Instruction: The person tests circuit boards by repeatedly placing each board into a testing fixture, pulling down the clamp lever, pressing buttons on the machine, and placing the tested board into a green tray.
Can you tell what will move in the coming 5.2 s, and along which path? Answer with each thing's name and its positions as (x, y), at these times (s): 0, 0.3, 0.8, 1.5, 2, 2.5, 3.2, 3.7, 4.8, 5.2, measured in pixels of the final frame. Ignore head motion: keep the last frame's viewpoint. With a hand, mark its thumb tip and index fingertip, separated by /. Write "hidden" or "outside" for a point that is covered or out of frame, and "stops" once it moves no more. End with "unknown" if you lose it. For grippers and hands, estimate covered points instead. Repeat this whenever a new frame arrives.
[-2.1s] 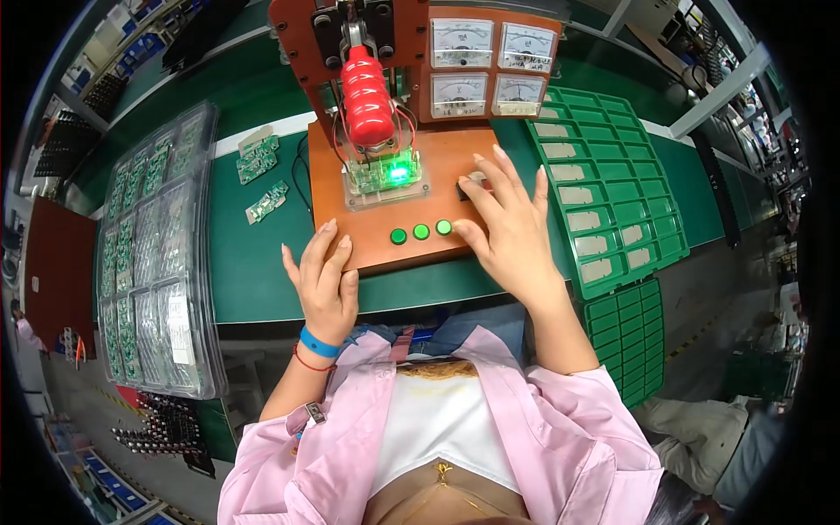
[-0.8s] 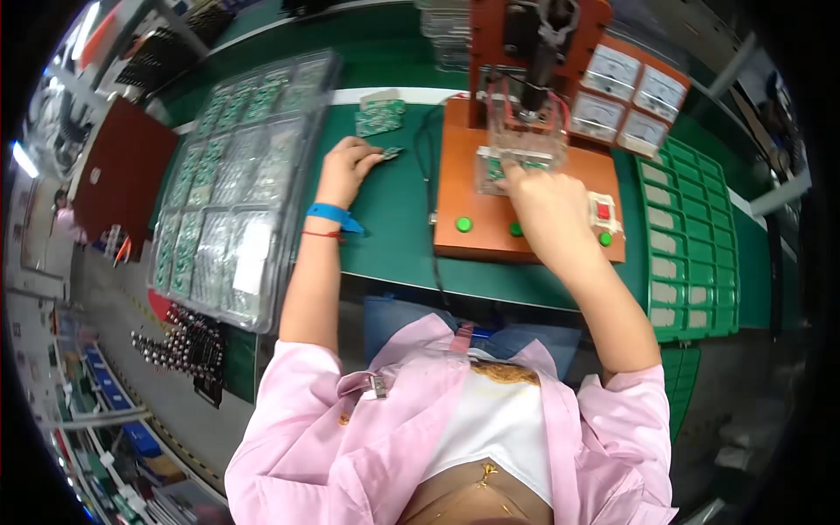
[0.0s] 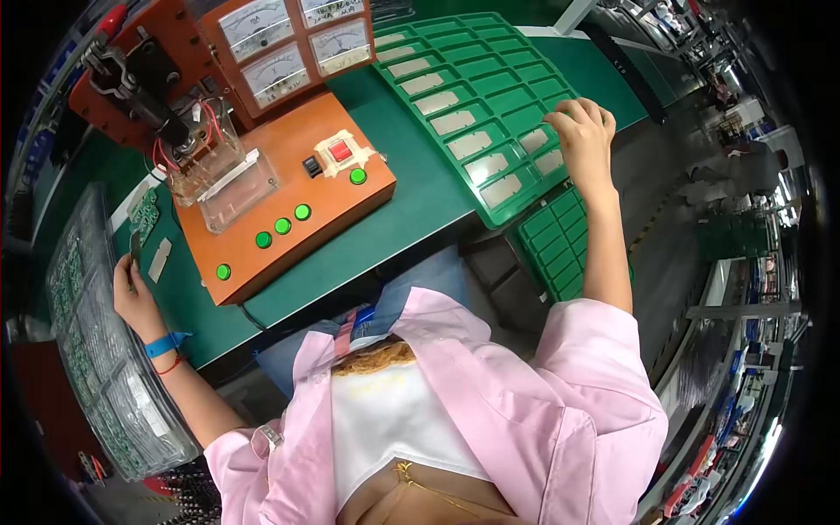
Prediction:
small green circuit board: (470, 125) (522, 121) (502, 121) stops
small green circuit board: (135, 244) (146, 257) (234, 189) (243, 183) (238, 187) stops
left hand: (130, 264)/(127, 254) (143, 281)/(137, 266) (215, 230)/(216, 196) (227, 224)/(231, 184) (238, 240)/(226, 204) (239, 288)/(219, 259) (242, 290)/(221, 260) (240, 291)/(220, 261) (239, 286)/(229, 268) (235, 303)/(206, 269)
right hand: (564, 128)/(551, 118) (532, 117)/(523, 113) (404, 173)/(375, 159) (411, 172)/(387, 157) (412, 161)/(388, 147) unknown

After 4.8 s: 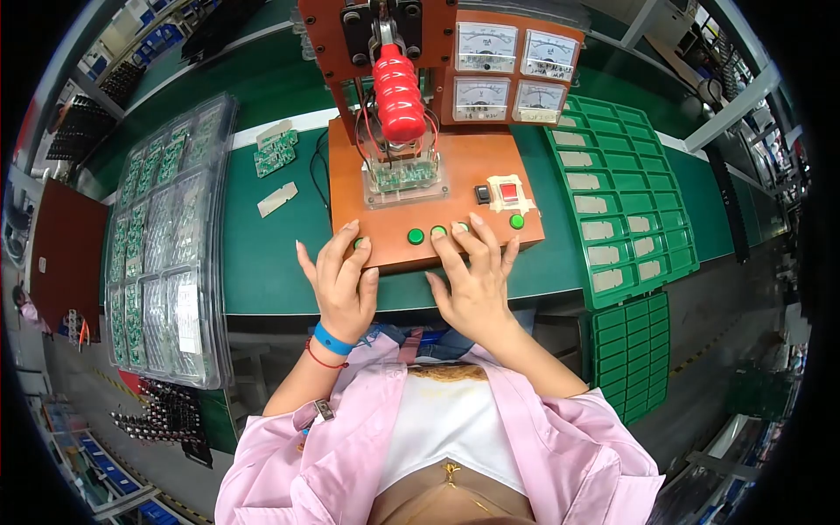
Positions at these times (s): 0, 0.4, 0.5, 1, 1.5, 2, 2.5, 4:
left hand: (372, 265)/(368, 244) (365, 279)/(350, 234) (365, 281)/(346, 234) (368, 267)/(367, 245) stops
right hand: (434, 276)/(434, 234) (508, 196)/(549, 148) (508, 177)/(528, 142) (503, 207)/(514, 166) (475, 243)/(484, 203) (466, 277)/(474, 239) (463, 261)/(468, 242) (510, 239)/(507, 218)

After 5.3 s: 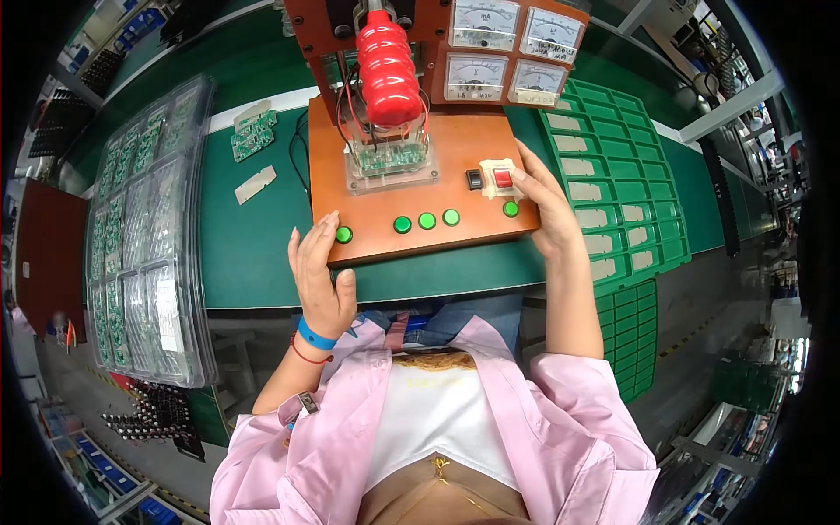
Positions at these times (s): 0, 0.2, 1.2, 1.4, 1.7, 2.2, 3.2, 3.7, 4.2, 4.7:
left hand: (351, 268)/(332, 220) (351, 267)/(332, 221) (349, 267)/(333, 223) (351, 267)/(334, 222) (350, 266)/(334, 223) (351, 266)/(334, 222) (350, 270)/(330, 225) (351, 268)/(339, 225) (352, 258)/(347, 231) (349, 256)/(346, 231)
right hand: (514, 170)/(510, 142) (502, 177)/(507, 141) (497, 179)/(516, 125) (503, 180)/(521, 127) (488, 239)/(502, 201) (414, 267)/(424, 222) (468, 234)/(505, 187) (503, 158)/(502, 136) (467, 228)/(478, 186) (477, 220)/(487, 170)

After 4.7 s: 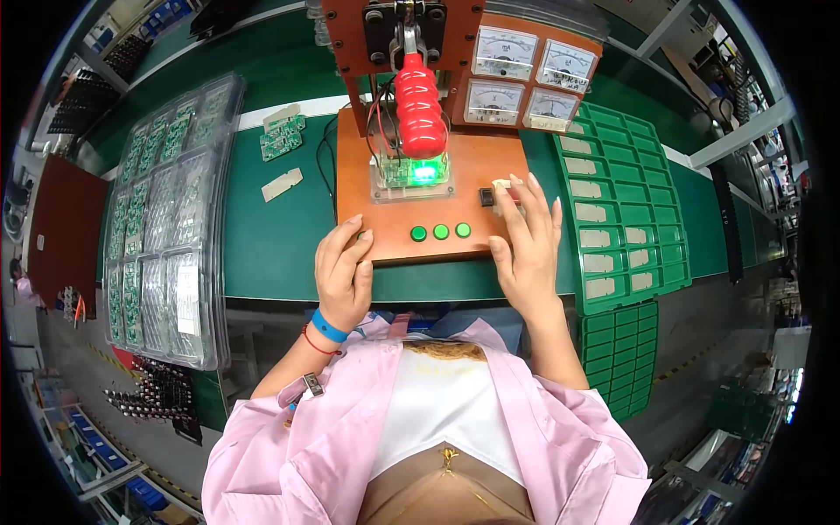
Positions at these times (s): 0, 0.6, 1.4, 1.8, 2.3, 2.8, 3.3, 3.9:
small green circuit board: (412, 173) (412, 173) (416, 177) hidden hidden hidden (635, 220) (635, 220)
left hand: (368, 258)/(368, 235) (354, 247)/(346, 215) (287, 186)/(280, 175) (285, 188)/(276, 174) (287, 202)/(271, 183) (290, 201)/(276, 188) stops
right hand: (486, 234)/(499, 190) (440, 203)/(433, 155) (427, 218)/(422, 184) (397, 206)/(402, 200) (642, 198)/(637, 182) (646, 210)/(643, 204) (540, 486)/(510, 508) (438, 455)/(409, 455)

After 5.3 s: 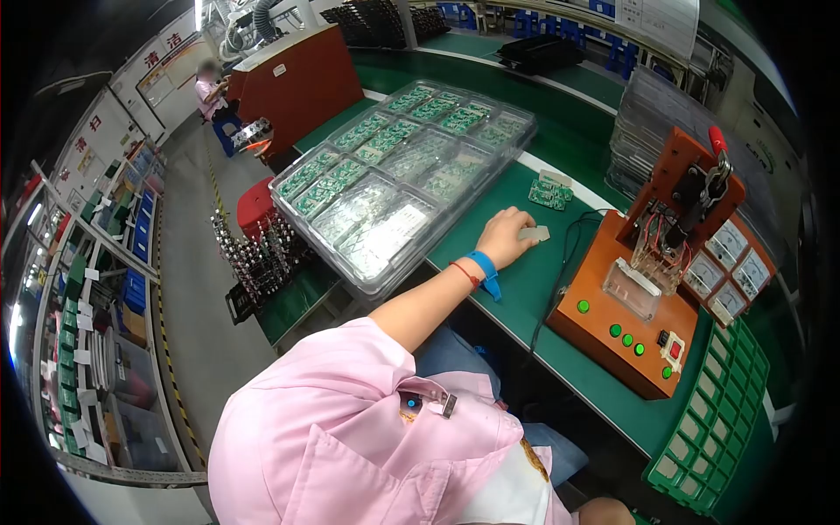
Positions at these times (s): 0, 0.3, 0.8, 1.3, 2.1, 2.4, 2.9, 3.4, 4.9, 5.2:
small green circuit board: (533, 235) (533, 234) (533, 235) (533, 235) (534, 235) (534, 237) (535, 237) (536, 233) (633, 294) (635, 296)
left hand: (533, 241)/(530, 227) (532, 241)/(529, 227) (532, 242)/(530, 227) (532, 241)/(530, 227) (533, 242)/(530, 227) (532, 242)/(530, 227) (532, 242)/(529, 227) (529, 238)/(526, 226) (627, 316)/(645, 290) (627, 323)/(646, 290)
right hand: (512, 469)/(506, 448) (512, 471)/(507, 449) (510, 469)/(508, 446) (505, 478)/(504, 455) outside/(493, 507) outside outside (450, 487)/(428, 478) (688, 379)/(688, 370) (686, 378)/(684, 369)

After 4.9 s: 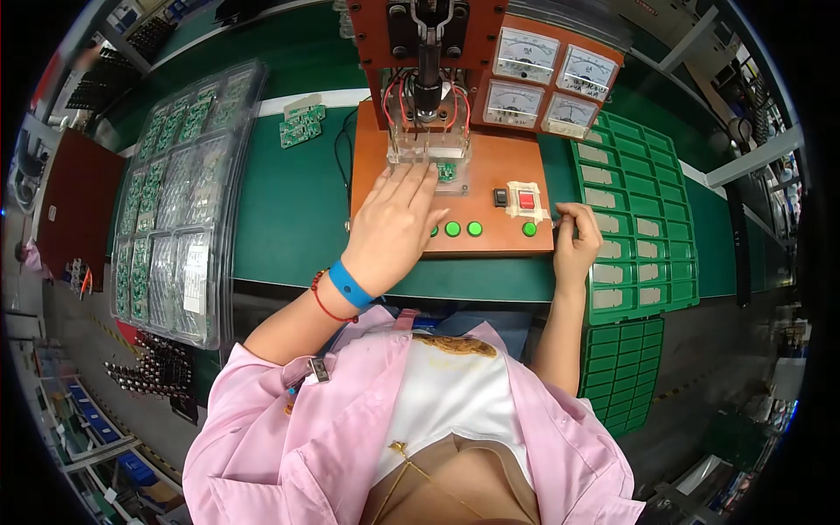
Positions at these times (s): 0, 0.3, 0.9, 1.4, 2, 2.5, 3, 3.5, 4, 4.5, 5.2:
red-handled clamp lever: hidden hidden hidden (465, 52) (438, 100) stops
left hand: (434, 208)/(435, 169) (438, 215)/(437, 168) (421, 228)/(422, 190) (369, 245)/(376, 218) (377, 252)/(378, 220) (377, 254)/(375, 220) (375, 254)/(375, 219) (375, 256)/(372, 218) (376, 259)/(368, 217) (382, 252)/(380, 224) (380, 250)/(380, 226)
right hand: (568, 214)/(560, 206) (564, 213)/(556, 207) (598, 101)/(586, 85) (417, 33)/(384, 9) (524, 200)/(534, 166) (470, 269)/(473, 245) (464, 267)/(464, 238) (436, 259)/(447, 227) (535, 196)/(563, 161) (533, 199)/(551, 163) (498, 246)/(504, 193)

